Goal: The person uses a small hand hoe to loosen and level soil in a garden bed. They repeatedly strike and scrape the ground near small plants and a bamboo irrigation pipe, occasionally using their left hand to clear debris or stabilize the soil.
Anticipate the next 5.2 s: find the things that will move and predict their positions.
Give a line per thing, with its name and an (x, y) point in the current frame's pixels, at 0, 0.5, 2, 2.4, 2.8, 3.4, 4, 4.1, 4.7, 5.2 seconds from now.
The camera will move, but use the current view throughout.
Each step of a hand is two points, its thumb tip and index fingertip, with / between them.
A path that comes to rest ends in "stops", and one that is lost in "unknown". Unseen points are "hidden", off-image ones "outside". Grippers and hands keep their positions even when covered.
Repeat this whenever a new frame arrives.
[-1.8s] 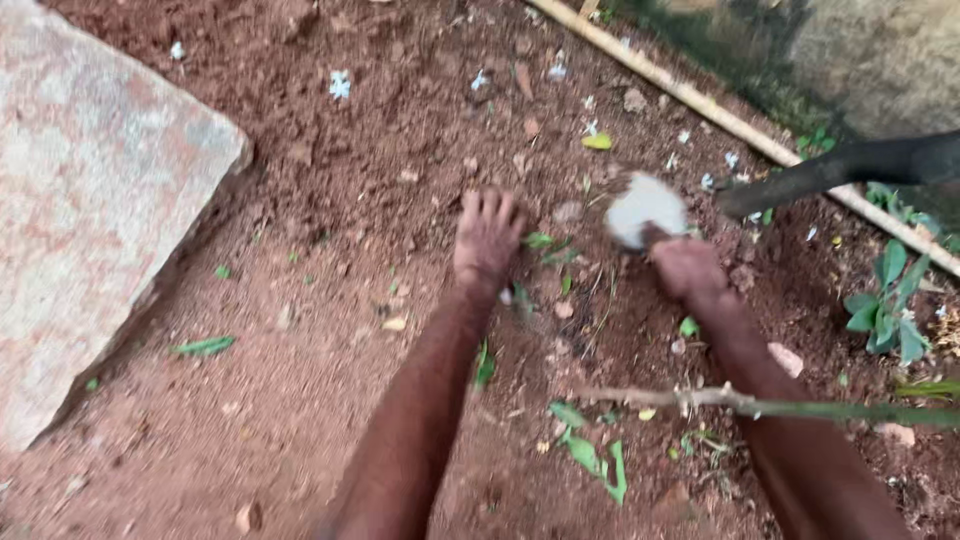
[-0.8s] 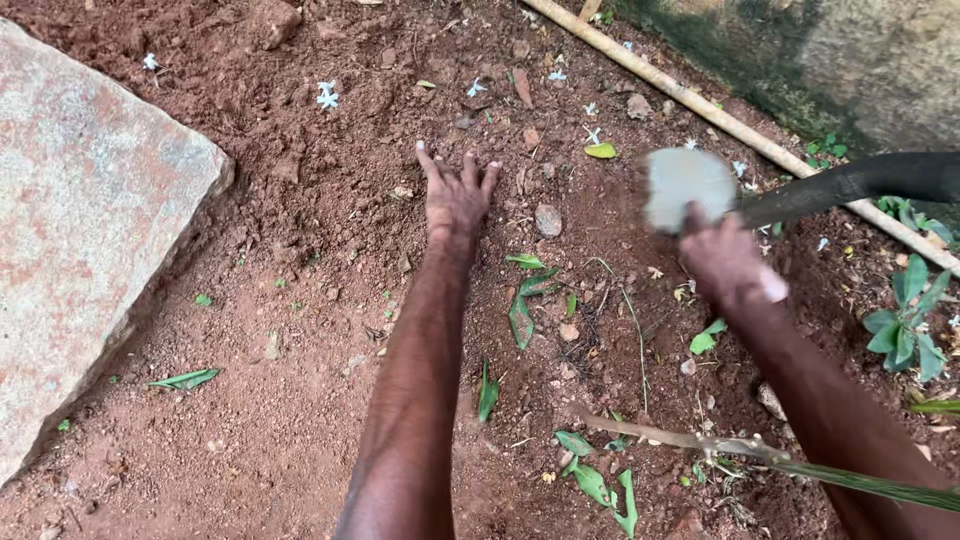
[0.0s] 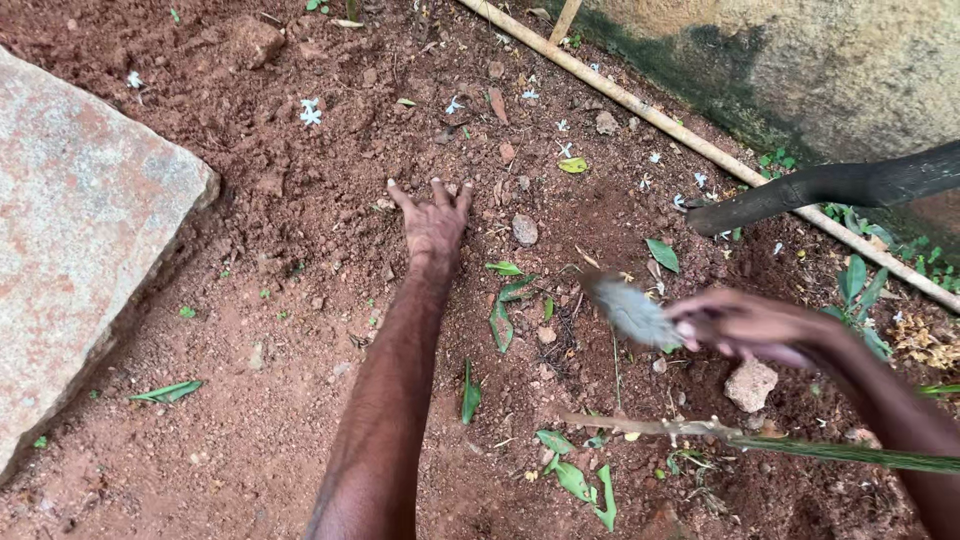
small metal hand trowel with pink handle: (642, 318) (664, 262) (643, 213) (633, 221) (749, 471) (620, 518) (521, 430) (507, 423) (471, 393) (443, 365)
left hand: (426, 237)/(464, 183) (428, 233)/(468, 184) (444, 237)/(489, 192) (449, 236)/(489, 196) (444, 253)/(493, 213) (504, 332)/(533, 305) (488, 339)/(501, 321) (487, 323)/(500, 314) (497, 302)/(493, 289) (428, 343)/(416, 272)
right hand: (689, 334)/(660, 325) (697, 281)/(670, 269) (676, 227)/(688, 234) (678, 245)/(659, 237) (801, 493)/(767, 478) outside (544, 497)/(535, 454) (528, 502)/(512, 464) (500, 445)/(492, 418) (457, 375)/(455, 380)

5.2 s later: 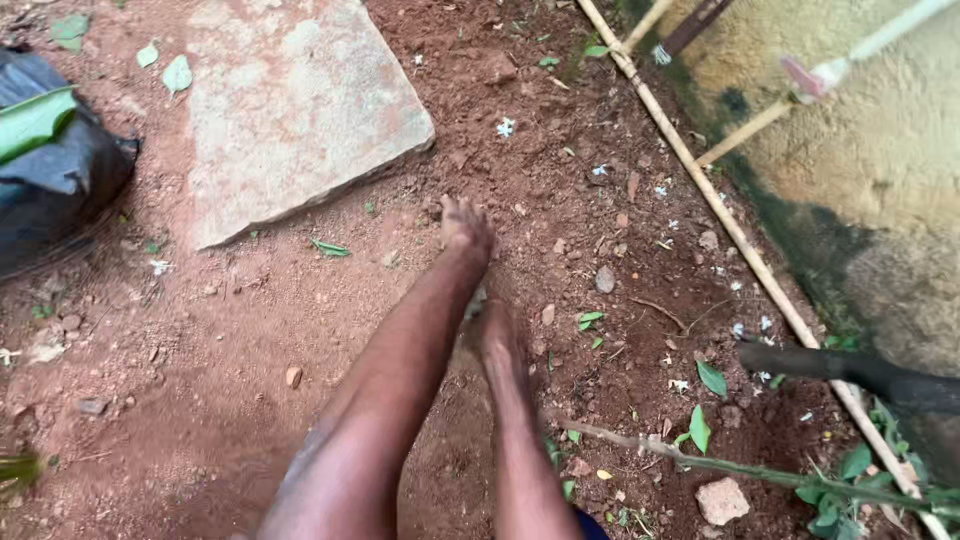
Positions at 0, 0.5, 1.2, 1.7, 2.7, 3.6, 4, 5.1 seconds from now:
small metal hand trowel with pink handle: (475, 305) (501, 314) (521, 279) (496, 290) (542, 225) (563, 143) (604, 96) (641, 84)
left hand: (475, 276)/(493, 226) (432, 212)/(482, 153) (459, 217)/(490, 169) (445, 219)/(497, 183) (454, 200)/(509, 165) (473, 213)/(515, 132) (493, 135)/(517, 68) (481, 81)/(487, 49)
right hand: (482, 316)/(478, 322) (528, 322)/(530, 325) (493, 323)/(495, 327) (461, 357)/(490, 334) (534, 271)/(549, 265) (555, 181)/(566, 179) (603, 122)/(606, 122) (632, 113)/(620, 139)

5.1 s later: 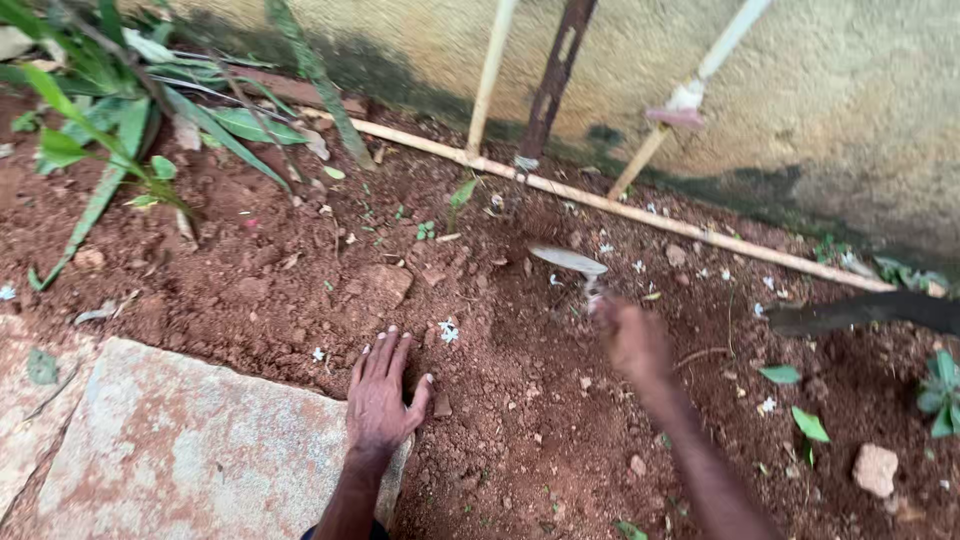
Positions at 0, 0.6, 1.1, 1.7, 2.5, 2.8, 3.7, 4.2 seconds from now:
small metal hand trowel with pink handle: (576, 266) (614, 261) (622, 249) (653, 256) (575, 232) (566, 259) (631, 284) (595, 283)
left hand: (427, 382)/(399, 337) (504, 378)/(478, 305) (463, 399)/(436, 332) (462, 393)/(435, 334) (462, 385)/(431, 325) (458, 388)/(428, 328) stops
right hand: (601, 312)/(600, 329) (644, 289)/(640, 290) (652, 266)/(653, 278) (675, 280)/(688, 314) (604, 252)/(617, 279) (584, 290)/(596, 266) (679, 315)/(681, 297) (660, 324)/(609, 306)

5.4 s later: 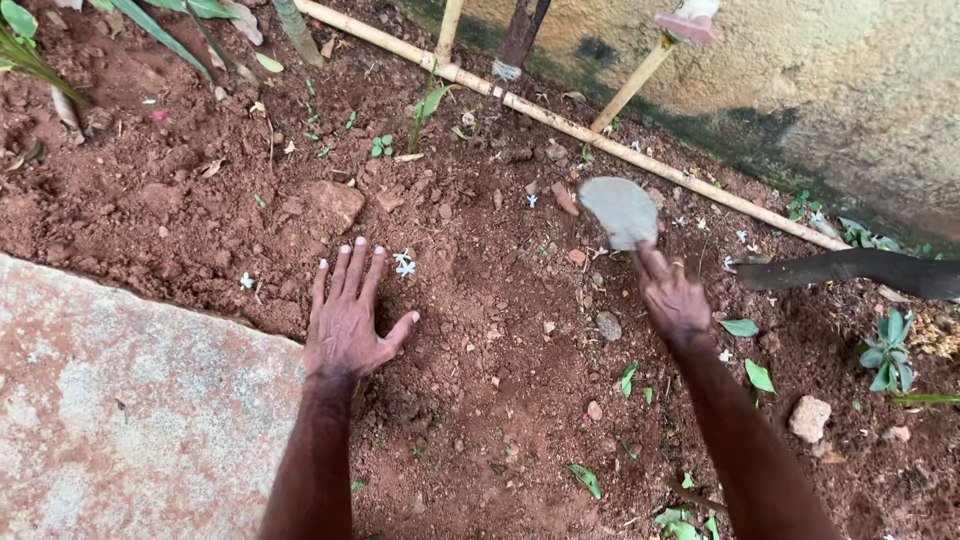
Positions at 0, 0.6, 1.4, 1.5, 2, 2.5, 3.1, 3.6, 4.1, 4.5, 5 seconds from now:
small metal hand trowel with pink handle: (624, 218) (630, 227) (621, 234) (628, 229) (627, 221) (636, 211) (671, 215) (641, 214) (597, 208) (634, 231) (656, 196)
right hand: (672, 282)/(638, 240) (696, 292)/(648, 255) (677, 297)/(629, 270) (689, 299)/(642, 270) (697, 294)/(646, 254) (692, 280)/(655, 234) (718, 258)/(686, 238) (683, 243)/(691, 246) (645, 230)/(651, 222) (680, 228)/(680, 224) (709, 223)/(713, 206)

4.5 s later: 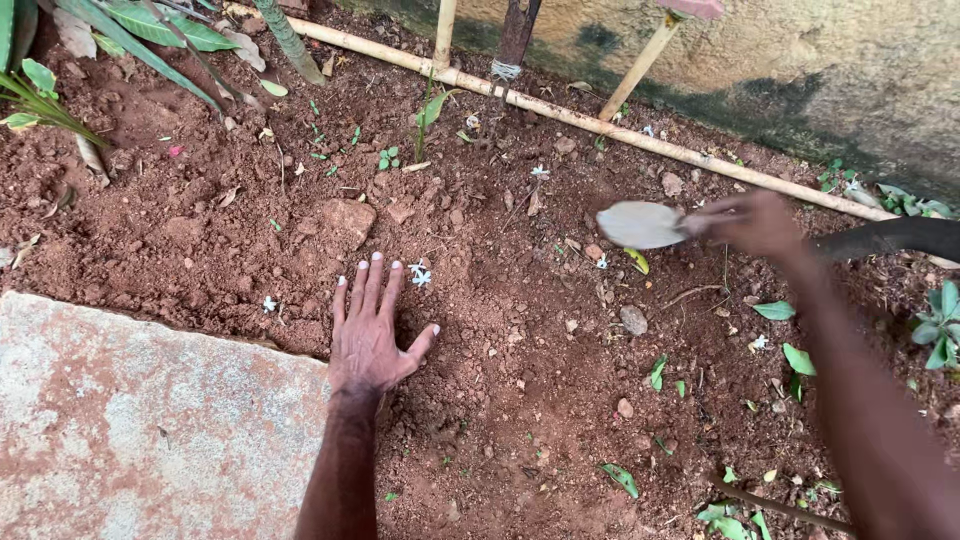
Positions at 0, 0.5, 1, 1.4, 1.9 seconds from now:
small metal hand trowel with pink handle: (653, 225) (673, 187) (624, 198) (600, 241) (527, 290)
right hand: (701, 218)/(701, 214) (732, 211)/(734, 193) (662, 201)/(671, 193) (666, 235)/(660, 225) (573, 303)/(570, 285)

